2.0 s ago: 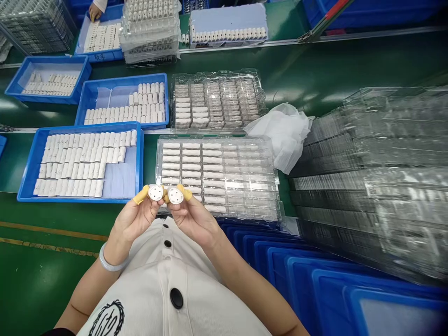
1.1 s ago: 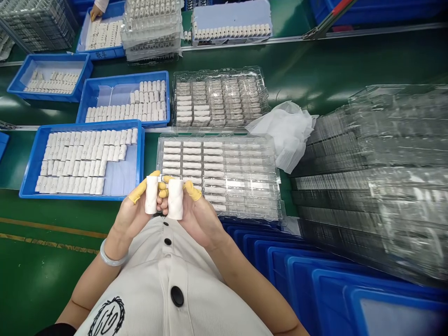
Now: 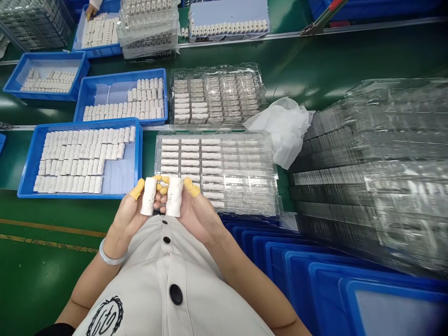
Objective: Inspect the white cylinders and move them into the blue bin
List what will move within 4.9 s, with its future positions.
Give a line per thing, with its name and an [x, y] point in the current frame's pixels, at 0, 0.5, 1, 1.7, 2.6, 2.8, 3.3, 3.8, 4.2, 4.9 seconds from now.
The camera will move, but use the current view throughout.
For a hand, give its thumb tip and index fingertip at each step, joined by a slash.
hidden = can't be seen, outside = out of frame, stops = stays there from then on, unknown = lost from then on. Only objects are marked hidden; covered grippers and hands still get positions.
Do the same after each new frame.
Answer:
white cylinder: [148, 196] [150, 198] [152, 202] [152, 201] [180, 209] [198, 210] [242, 200] [244, 202] [240, 195] [243, 194]
white cylinder: [174, 197] [174, 201] [180, 207] [179, 206] [204, 209] [214, 213] [245, 210] [247, 210] [242, 204] [245, 203]
left hand: [144, 178]/[161, 186] [143, 180]/[159, 179] [144, 182]/[160, 182] [141, 181]/[160, 183] [158, 188]/[166, 184] [169, 194]/[170, 187] [160, 190]/[159, 187] [152, 188]/[152, 186] [148, 184]/[149, 182] [127, 147]/[120, 145]
right hand: [184, 173]/[161, 181] [177, 182]/[161, 182] [173, 189]/[173, 192] [177, 187]/[168, 173] [163, 200]/[169, 193] [183, 199]/[180, 196] [241, 210]/[232, 202] [240, 211]/[233, 205] [241, 200]/[233, 193] [219, 201]/[213, 195]

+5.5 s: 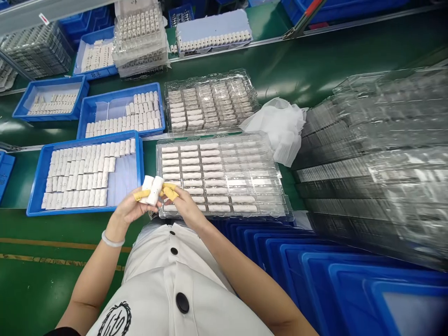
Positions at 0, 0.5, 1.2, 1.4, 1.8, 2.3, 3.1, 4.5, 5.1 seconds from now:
white cylinder: [147, 188] [157, 205] [157, 200] [158, 205] [160, 198] [162, 197] [158, 207] [156, 204] [154, 203]
white cylinder: [155, 190] [173, 204] [173, 201] [175, 208] [179, 198] [179, 197] [183, 207] [179, 208] [176, 204]
left hand: [153, 189]/[160, 188] [162, 209]/[163, 188] [162, 208]/[162, 185] [157, 200]/[160, 186] [151, 193]/[161, 188] [152, 194]/[160, 191] [152, 193]/[156, 179] [152, 191]/[165, 195] [148, 187]/[163, 188]
right hand: [165, 189]/[159, 187] [175, 207]/[171, 194] [173, 207]/[169, 193] [171, 204]/[168, 195] [178, 186]/[169, 189] [180, 186]/[171, 191] [183, 200]/[180, 199] [180, 193]/[170, 192] [178, 190]/[168, 186]

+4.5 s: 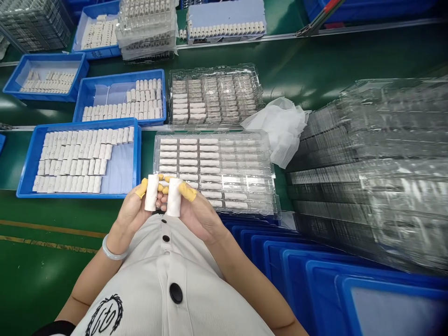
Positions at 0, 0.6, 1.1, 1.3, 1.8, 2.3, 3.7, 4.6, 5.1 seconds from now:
white cylinder: [151, 192] [149, 189] [150, 189] [149, 187] [148, 186] [155, 188] [233, 177] stops
white cylinder: [174, 197] [172, 191] [175, 191] [174, 192] [177, 192] [180, 191] [234, 185] stops
white cylinder: hidden hidden hidden hidden hidden hidden hidden [134, 171] [150, 192]
white cylinder: hidden hidden hidden hidden hidden hidden hidden [139, 178] [166, 192]
left hand: [148, 179]/[161, 184] [144, 175]/[160, 177] [144, 177]/[157, 175] [140, 174]/[156, 174] [141, 173]/[158, 174] [149, 175]/[164, 179] [130, 176]/[130, 174] [142, 178]/[140, 171] [148, 199]/[153, 183]
right hand: [177, 182]/[166, 181] [175, 180]/[165, 175] [188, 170]/[170, 173] [186, 173]/[171, 174] [176, 183]/[174, 179] [181, 175]/[172, 179] [232, 186]/[225, 176] [155, 182]/[152, 175] [162, 196]/[156, 182]

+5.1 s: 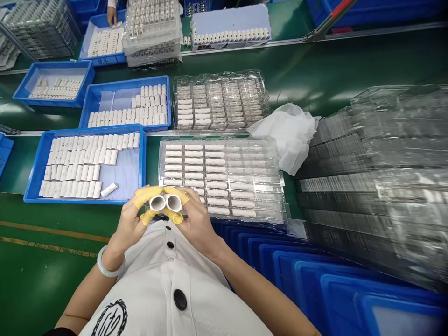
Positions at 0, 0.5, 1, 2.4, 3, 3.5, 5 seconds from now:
white cylinder: [158, 203] [161, 207] [157, 212] [161, 196] [155, 203] [155, 203] [160, 203]
white cylinder: [174, 203] [179, 208] [177, 213] [182, 199] [184, 207] [183, 208] [186, 202]
left hand: [155, 210]/[161, 193] [161, 212]/[164, 197] [154, 204]/[163, 198] [151, 191]/[159, 188] [151, 186]/[169, 197] [150, 188]/[167, 187] [164, 202]/[162, 177]
right hand: [169, 207]/[164, 193] [172, 208]/[167, 190] [174, 210]/[170, 193] [183, 189]/[179, 189] [192, 185]/[171, 193] [186, 194]/[174, 197] [189, 189]/[180, 186]

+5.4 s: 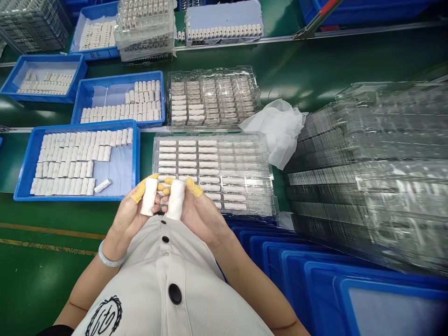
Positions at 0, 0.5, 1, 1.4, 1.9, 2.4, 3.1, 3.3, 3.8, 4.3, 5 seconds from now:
white cylinder: [149, 197] [147, 197] [146, 194] [148, 186] [144, 191] [142, 191] [145, 196] [148, 196] [166, 196] [238, 169] [232, 164]
white cylinder: [176, 200] [172, 199] [171, 201] [170, 205] [169, 209] [170, 209] [175, 205] [175, 200] [180, 196] [240, 176] [232, 172]
left hand: [147, 183]/[157, 179] [144, 180]/[159, 180] [152, 184]/[155, 174] [162, 186]/[160, 178] [162, 194]/[156, 193] [161, 196]/[155, 197] [140, 178]/[157, 186] [141, 174]/[158, 193] [165, 185]/[168, 180] [124, 187]/[124, 184] [112, 189]/[98, 182]
right hand: [184, 175]/[167, 181] [177, 184]/[163, 180] [176, 185]/[163, 183] [171, 192]/[161, 193] [172, 194]/[160, 199] [171, 194]/[158, 194] [169, 193]/[165, 193] [179, 177]/[165, 183] [161, 194]/[164, 186] [236, 177]/[231, 172] [231, 170]/[226, 164]

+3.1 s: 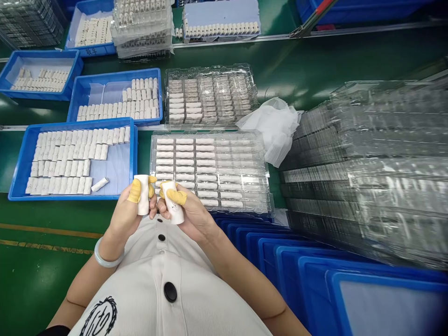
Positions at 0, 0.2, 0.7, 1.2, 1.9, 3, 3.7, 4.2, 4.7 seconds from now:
white cylinder: [142, 194] [145, 193] [163, 194] [235, 167] [229, 162] stops
white cylinder: [173, 203] [173, 198] [177, 194] [237, 174] [230, 170] stops
white cylinder: [99, 184] [99, 184] [99, 184] [99, 184] [102, 183] [100, 170] [163, 182] [161, 200] [162, 201]
white cylinder: [87, 186] [87, 186] [87, 186] [87, 186] [85, 186] [94, 180] [153, 191] [143, 200] [143, 204]
left hand: [138, 176]/[155, 184] [139, 172]/[156, 191] [163, 183]/[166, 178] [122, 185]/[122, 182] [110, 188]/[96, 181] [106, 176]/[103, 171] [158, 198]/[153, 171] [149, 204]/[150, 188] [149, 205]/[150, 189]
right hand: [166, 190]/[163, 191] [176, 175]/[163, 181] [159, 192]/[162, 184] [234, 175]/[228, 169] [228, 168]/[224, 161] [223, 171]/[223, 164] [157, 188]/[158, 182] [161, 202]/[155, 187] [162, 202]/[155, 186]

